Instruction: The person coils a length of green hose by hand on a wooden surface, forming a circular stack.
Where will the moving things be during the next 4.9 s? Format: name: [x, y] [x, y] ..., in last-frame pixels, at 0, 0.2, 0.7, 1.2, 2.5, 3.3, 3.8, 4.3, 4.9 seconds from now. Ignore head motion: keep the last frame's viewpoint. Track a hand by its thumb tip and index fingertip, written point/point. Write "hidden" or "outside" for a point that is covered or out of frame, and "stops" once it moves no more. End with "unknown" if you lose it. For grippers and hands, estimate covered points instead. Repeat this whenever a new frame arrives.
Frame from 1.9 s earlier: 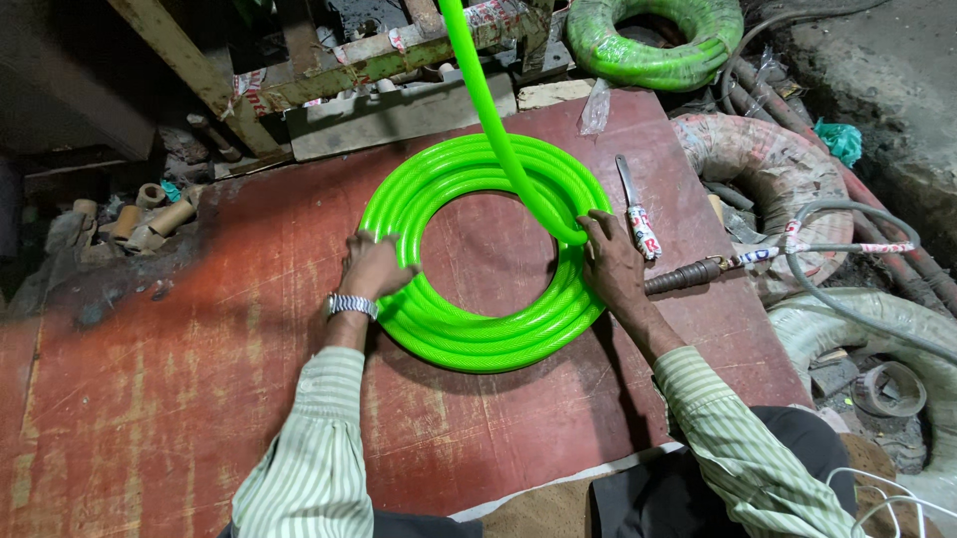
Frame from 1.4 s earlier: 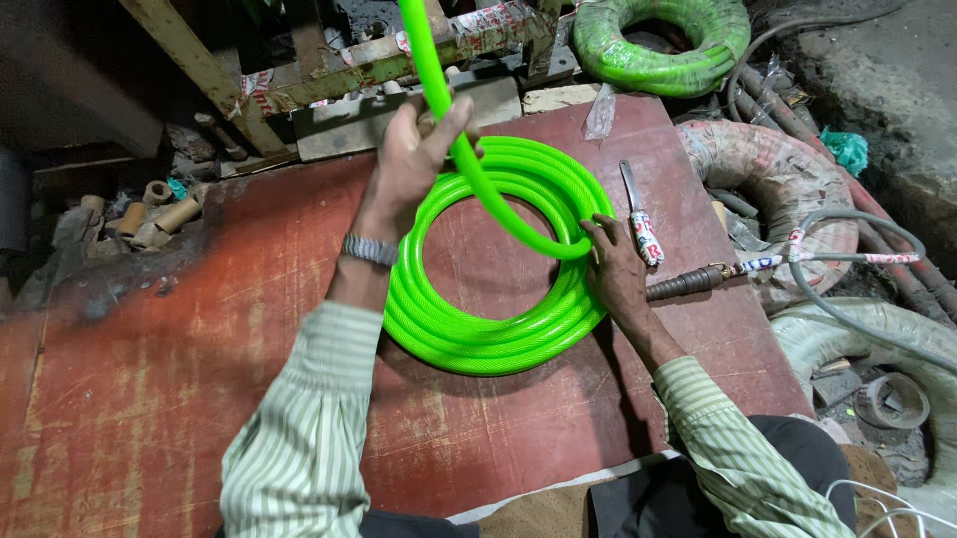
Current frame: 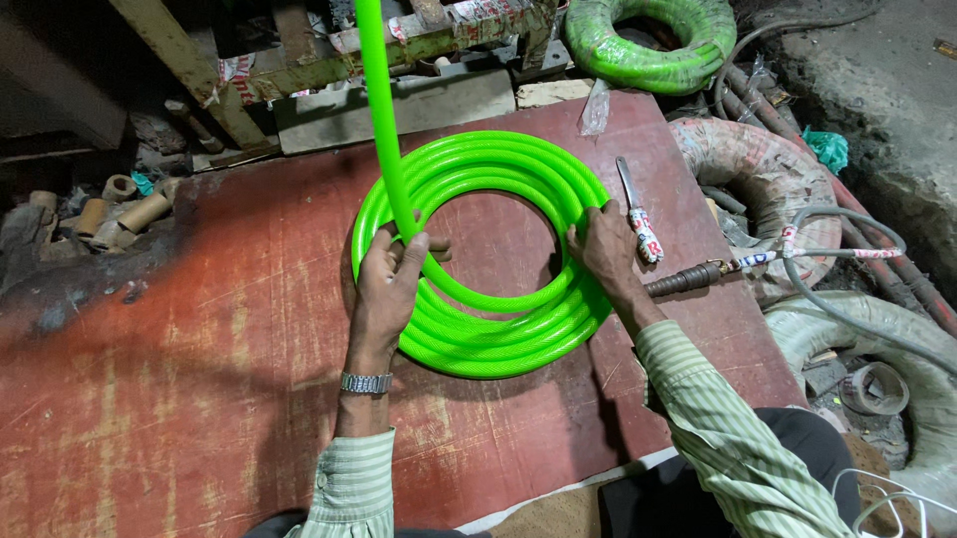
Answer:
left hand: [425, 237]/[421, 216] [418, 243]/[414, 223] [419, 249]/[405, 234] [423, 258]/[393, 243] [400, 265]/[369, 247] [406, 274]/[382, 237] [412, 277]/[391, 237] [429, 273]/[446, 253] [414, 278]/[422, 251]
right hand: [570, 230]/[586, 217] [575, 223]/[588, 208] [581, 227]/[590, 208] [581, 239]/[578, 222] [525, 323]/[516, 312] [504, 337]/[494, 322] [504, 334]/[498, 323] [482, 167]/[479, 174] [662, 8]/[663, 7]

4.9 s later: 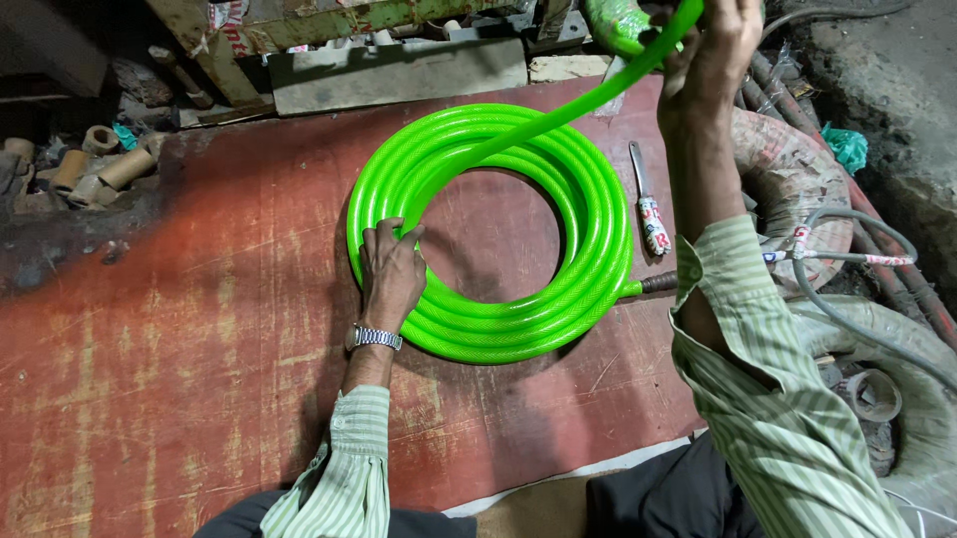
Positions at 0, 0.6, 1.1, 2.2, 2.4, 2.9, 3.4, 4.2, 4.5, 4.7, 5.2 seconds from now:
bright green hose: [487, 149] [492, 148] [491, 148] [501, 146] [503, 147] [502, 149] [501, 150] [509, 148] [509, 146] [510, 148] [518, 150]
left hand: [413, 255]/[423, 228] [412, 260]/[413, 235] [414, 261]/[409, 237] [407, 197]/[422, 183] [404, 205]/[422, 185] [406, 228]/[414, 199] [380, 222]/[382, 190] [403, 209]/[419, 186] [415, 204]/[412, 177] [448, 58]/[459, 55] [458, 101]/[433, 88]
right hand: outside [626, 74]/[641, 59] [587, 112]/[601, 104] [602, 143]/[621, 129] [595, 160]/[614, 146] [590, 186]/[607, 171] [588, 204]/[598, 185] [595, 216]/[591, 188] [594, 222]/[583, 192] [598, 230]/[586, 192] [599, 232]/[583, 198]

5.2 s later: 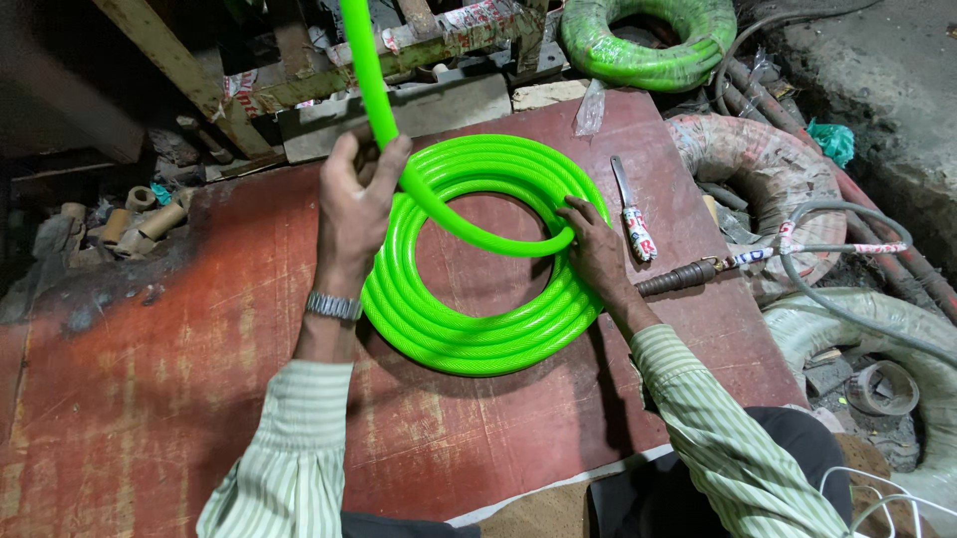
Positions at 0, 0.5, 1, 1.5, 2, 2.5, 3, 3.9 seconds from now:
left hand: [406, 138]/[390, 128] [369, 197]/[363, 184] [376, 219]/[375, 206] [377, 228]/[378, 218] [380, 238]/[377, 227] [383, 247]/[360, 231] [393, 258]/[358, 230] [417, 259]/[407, 216]
right hand: [577, 241]/[557, 211] [571, 240]/[553, 214] [549, 223]/[566, 203] [555, 222]/[567, 205] [559, 221]/[562, 203] [489, 312]/[487, 291] [497, 308]/[496, 297] [475, 278]/[477, 277]

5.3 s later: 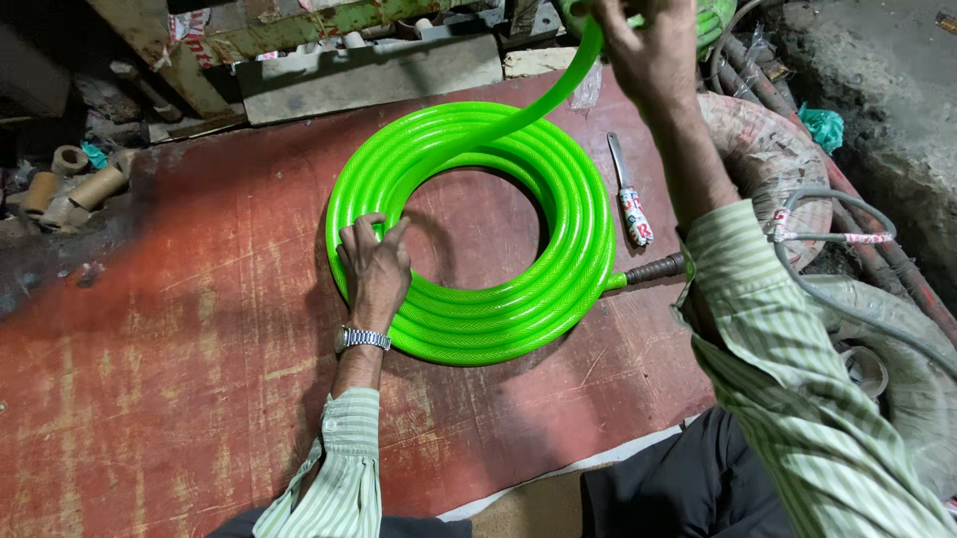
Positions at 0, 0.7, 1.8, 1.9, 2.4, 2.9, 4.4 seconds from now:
left hand: [395, 256]/[407, 219] [399, 252]/[401, 227] [401, 247]/[400, 227] [401, 247]/[400, 227] [400, 246]/[402, 232] [372, 236]/[376, 213] [441, 170]/[440, 156]
right hand: outside/[582, 3] [567, 70]/[585, 69] [553, 158]/[570, 149] [550, 165]/[568, 155] [543, 180]/[560, 170] [552, 197]/[574, 182] [570, 232]/[565, 196]

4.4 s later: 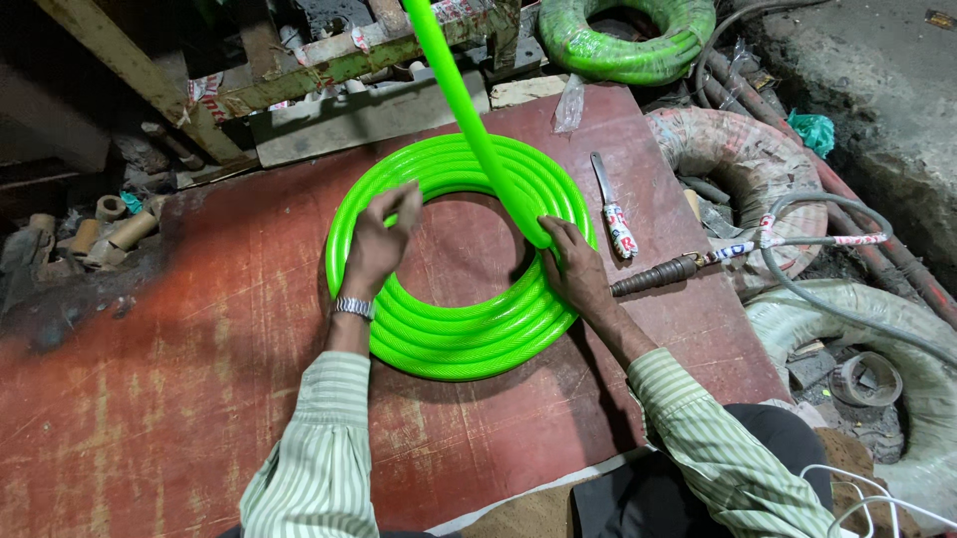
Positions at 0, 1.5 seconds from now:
left hand: [415, 200]/[416, 188] [380, 245]/[387, 222]
right hand: [547, 251]/[539, 218] [526, 230]/[558, 209]

